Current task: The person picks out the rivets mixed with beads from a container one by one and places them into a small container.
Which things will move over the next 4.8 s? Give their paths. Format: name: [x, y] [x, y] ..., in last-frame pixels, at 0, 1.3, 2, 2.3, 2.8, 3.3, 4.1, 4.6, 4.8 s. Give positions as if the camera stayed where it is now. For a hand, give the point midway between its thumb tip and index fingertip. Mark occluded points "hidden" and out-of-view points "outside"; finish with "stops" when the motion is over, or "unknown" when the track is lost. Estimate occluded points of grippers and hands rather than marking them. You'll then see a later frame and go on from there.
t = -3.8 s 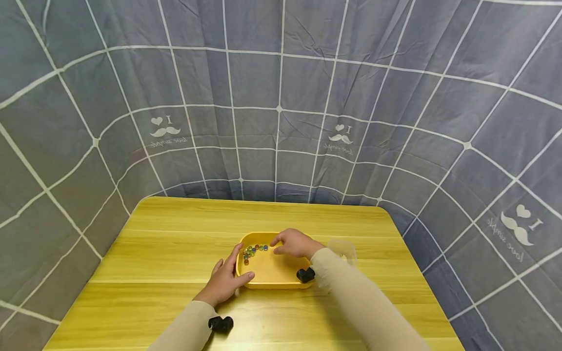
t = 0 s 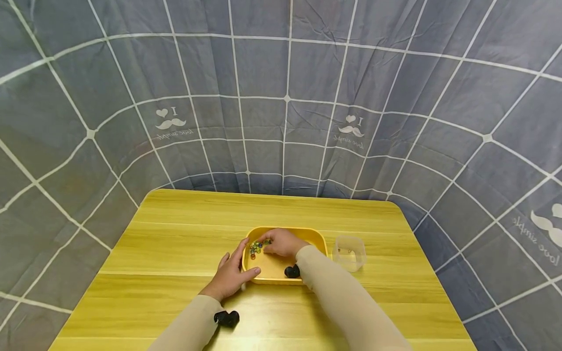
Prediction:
small metal rivet: hidden hidden hidden hidden [260, 245] [261, 244] [265, 240] [274, 238] [275, 237]
right hand: [257, 247] [254, 251] [254, 251] [255, 251] [257, 251] [257, 251] [262, 245] [270, 244] [272, 242]

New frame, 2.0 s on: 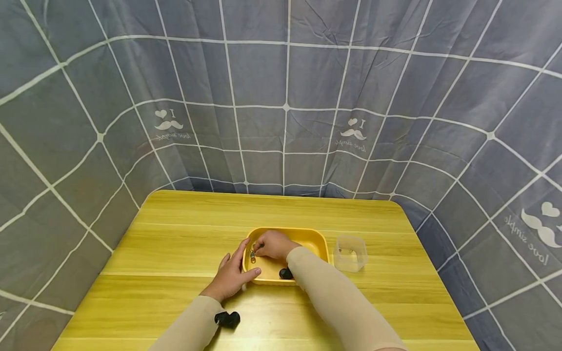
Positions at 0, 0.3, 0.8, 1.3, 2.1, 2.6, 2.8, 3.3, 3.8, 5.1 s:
small metal rivet: hidden hidden [257, 250] [258, 249] [262, 245] [271, 244] [272, 242] [275, 235] [283, 228] [300, 227]
right hand: [251, 256] [252, 255] [254, 256] [255, 256] [259, 250] [267, 249] [269, 247] [271, 240] [279, 233] [296, 232]

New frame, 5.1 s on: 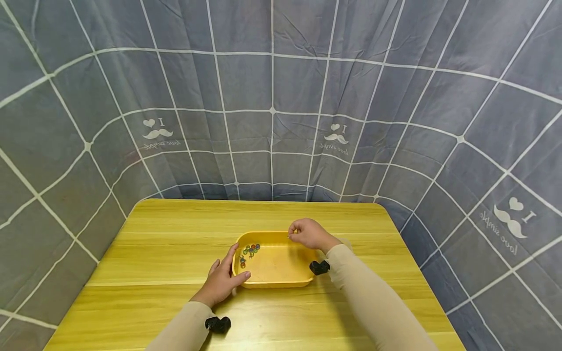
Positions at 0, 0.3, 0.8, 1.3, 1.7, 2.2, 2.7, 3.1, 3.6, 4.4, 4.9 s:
small metal rivet: [290, 234] [295, 233] [300, 235] [302, 237] [304, 235] [309, 236] [325, 236] [334, 238] [337, 237] hidden hidden
right hand: [287, 238] [291, 238] [297, 240] [299, 242] [301, 239] [306, 239] [322, 239] [331, 241] [334, 240] [288, 237] [252, 252]

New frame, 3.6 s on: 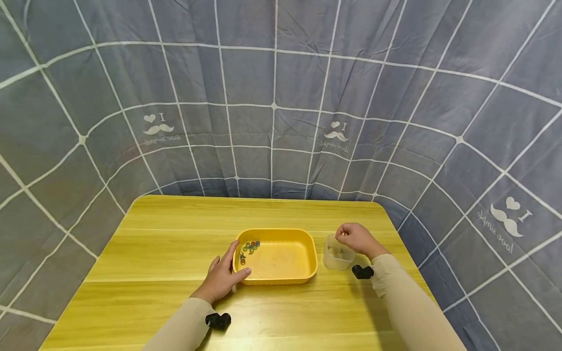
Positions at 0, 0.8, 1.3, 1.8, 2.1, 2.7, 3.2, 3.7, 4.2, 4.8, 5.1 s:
right hand: [335, 239] [288, 235] [252, 249] [250, 255] [249, 255] [248, 259] stops

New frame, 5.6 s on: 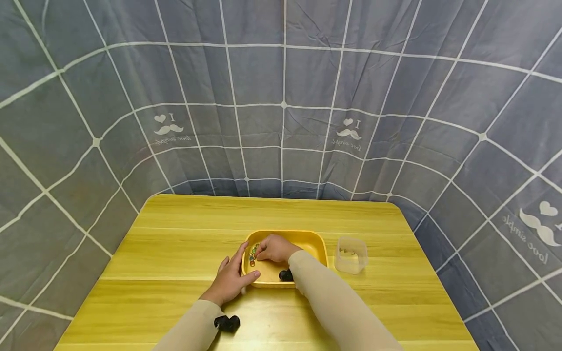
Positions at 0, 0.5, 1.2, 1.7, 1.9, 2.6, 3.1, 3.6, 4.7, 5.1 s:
small metal rivet: [256, 257] [261, 258] [272, 249] [287, 239] [297, 235] [328, 234] [345, 238] [353, 242] [353, 248] hidden
right hand: [253, 260] [257, 259] [268, 251] [286, 240] [294, 237] [326, 236] [343, 240] [351, 243] [350, 250] [342, 245]

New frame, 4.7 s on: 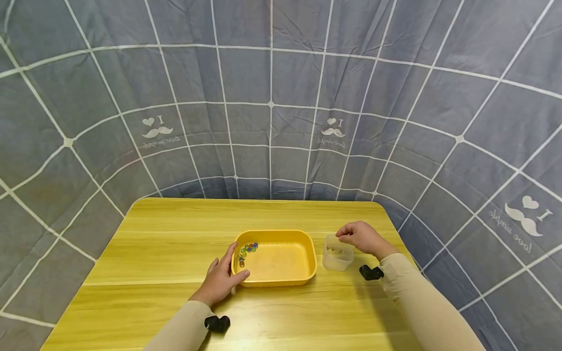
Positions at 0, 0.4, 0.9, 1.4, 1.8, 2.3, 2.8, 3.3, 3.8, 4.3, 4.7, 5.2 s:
right hand: [335, 238] [327, 234] [290, 228] [262, 234] [248, 243] [241, 247] [244, 249] [243, 251] [243, 254] [243, 254] [243, 253] [248, 262]

